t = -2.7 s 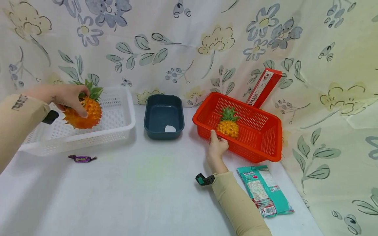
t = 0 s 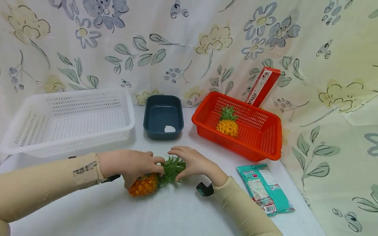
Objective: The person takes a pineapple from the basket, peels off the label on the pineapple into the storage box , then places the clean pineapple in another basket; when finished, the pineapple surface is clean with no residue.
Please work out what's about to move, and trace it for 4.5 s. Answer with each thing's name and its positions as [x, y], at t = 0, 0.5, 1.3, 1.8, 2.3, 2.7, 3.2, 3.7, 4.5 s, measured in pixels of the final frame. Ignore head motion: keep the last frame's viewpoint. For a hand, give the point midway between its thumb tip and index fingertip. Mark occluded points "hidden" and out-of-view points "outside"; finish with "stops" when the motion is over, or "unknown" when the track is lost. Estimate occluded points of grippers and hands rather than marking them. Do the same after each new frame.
large orange pineapple: [150, 180] [149, 176] [150, 171] [157, 156] [160, 150] stops
round pineapple label sticker: hidden [142, 168] [144, 165] [153, 148] [155, 141] [154, 140] [154, 140] [155, 140] [159, 112]
left hand: [145, 185] [150, 159] [142, 172] [149, 155] [151, 149] stops
right hand: [171, 167] [170, 167] [173, 166] [178, 155] [179, 150] [176, 136] [153, 131] [152, 134] [164, 114]

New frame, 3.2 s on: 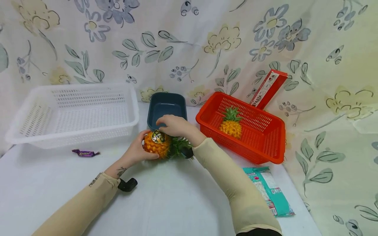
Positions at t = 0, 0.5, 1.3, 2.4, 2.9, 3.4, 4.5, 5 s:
round pineapple label sticker: [158, 137] [158, 138] [164, 109] hidden hidden hidden hidden hidden
left hand: [154, 143] [154, 143] [154, 143] [153, 143] [153, 143] [152, 142] [91, 130] [91, 130]
right hand: [157, 128] [155, 131] [169, 112] [167, 108] [157, 134] [154, 146] [147, 146] [146, 147]

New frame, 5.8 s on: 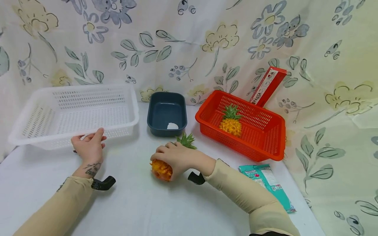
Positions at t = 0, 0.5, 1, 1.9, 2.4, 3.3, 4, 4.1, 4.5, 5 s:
large orange pineapple: [168, 163] [168, 161] [168, 161] [167, 161] [169, 161] [177, 163] [184, 163] [187, 161] [203, 131] [249, 111]
right hand: [158, 172] [156, 156] [155, 159] [155, 162] [158, 163] [169, 168] [178, 168] [181, 164] [200, 132] [246, 110]

